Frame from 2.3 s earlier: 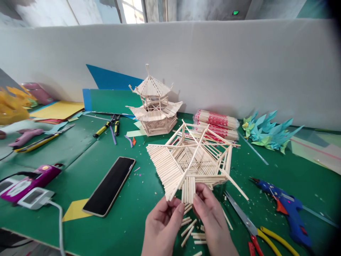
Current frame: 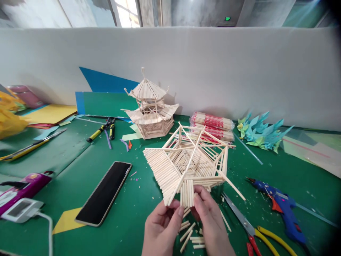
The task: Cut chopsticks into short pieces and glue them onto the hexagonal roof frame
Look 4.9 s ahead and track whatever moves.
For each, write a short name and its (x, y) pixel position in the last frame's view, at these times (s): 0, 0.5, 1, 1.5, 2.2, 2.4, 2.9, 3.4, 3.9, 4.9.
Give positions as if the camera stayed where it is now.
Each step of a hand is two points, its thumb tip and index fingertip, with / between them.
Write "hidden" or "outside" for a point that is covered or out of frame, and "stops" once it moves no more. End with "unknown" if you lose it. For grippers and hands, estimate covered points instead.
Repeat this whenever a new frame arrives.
left hand: (188, 207)/(181, 207) (187, 208)/(182, 207) (188, 206)/(183, 207) (188, 207)/(184, 205) (186, 209)/(185, 207) (174, 216)/(176, 215) (179, 211)/(178, 218) (175, 209)/(175, 215) (174, 206)/(175, 209) (193, 230)/(197, 239)
right hand: (192, 193)/(184, 188) (195, 194)/(187, 187) (195, 193)/(186, 187) (197, 196)/(187, 191) (207, 198)/(198, 197) (216, 206)/(211, 203) (234, 240)/(231, 234) (232, 245)/(228, 238) (216, 235)/(211, 235) (217, 235)/(207, 236)

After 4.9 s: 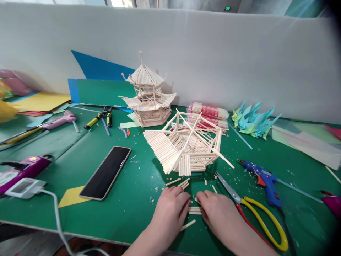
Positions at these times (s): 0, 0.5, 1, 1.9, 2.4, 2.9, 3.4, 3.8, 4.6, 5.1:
short wooden chopstick piece: (215, 190) (206, 197) (218, 192) (218, 192) (215, 187) (216, 179) (200, 199) (185, 187) (175, 175) (176, 175)
left hand: (187, 199)/(191, 206) (184, 197)/(188, 203) (198, 207)/(201, 203) (202, 201)/(205, 205) (201, 226)/(207, 227) (201, 229)/(207, 230) (196, 201)/(203, 215) (184, 196)/(183, 210) (173, 181)/(174, 194) (176, 184)/(175, 197)
right hand: (208, 204)/(200, 205) (207, 194)/(204, 199) (235, 185)/(230, 181) (239, 193)/(236, 184) (221, 190)/(215, 189) (221, 189)/(217, 192) (203, 186)/(203, 189) (200, 181)/(197, 177) (199, 183)/(194, 183) (197, 183)/(193, 184)

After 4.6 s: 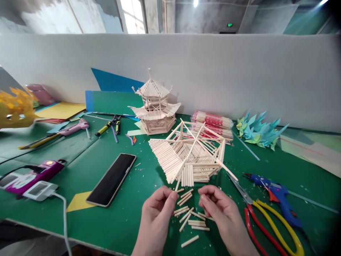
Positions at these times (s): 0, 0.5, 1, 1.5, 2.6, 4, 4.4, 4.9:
left hand: (176, 191)/(177, 204) (179, 194)/(178, 207) (182, 193)/(180, 206) stops
right hand: (202, 194)/(198, 194) (201, 194)/(197, 195) (199, 194)/(195, 194) (199, 195)/(196, 196) (199, 195)/(195, 197) (199, 196)/(195, 197) (199, 197)/(194, 197) (195, 197)/(191, 197)

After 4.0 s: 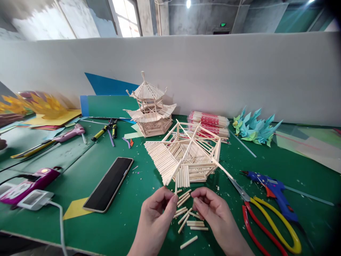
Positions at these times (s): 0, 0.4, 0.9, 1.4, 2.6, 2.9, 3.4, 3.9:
left hand: (178, 195)/(176, 210) (178, 195)/(176, 210) (179, 195)/(177, 209) (181, 194)/(180, 200) (181, 197)/(179, 207) stops
right hand: (195, 197)/(191, 198) (195, 197)/(191, 198) (191, 198)/(188, 198) (190, 197)/(185, 197) (180, 189)/(177, 194) stops

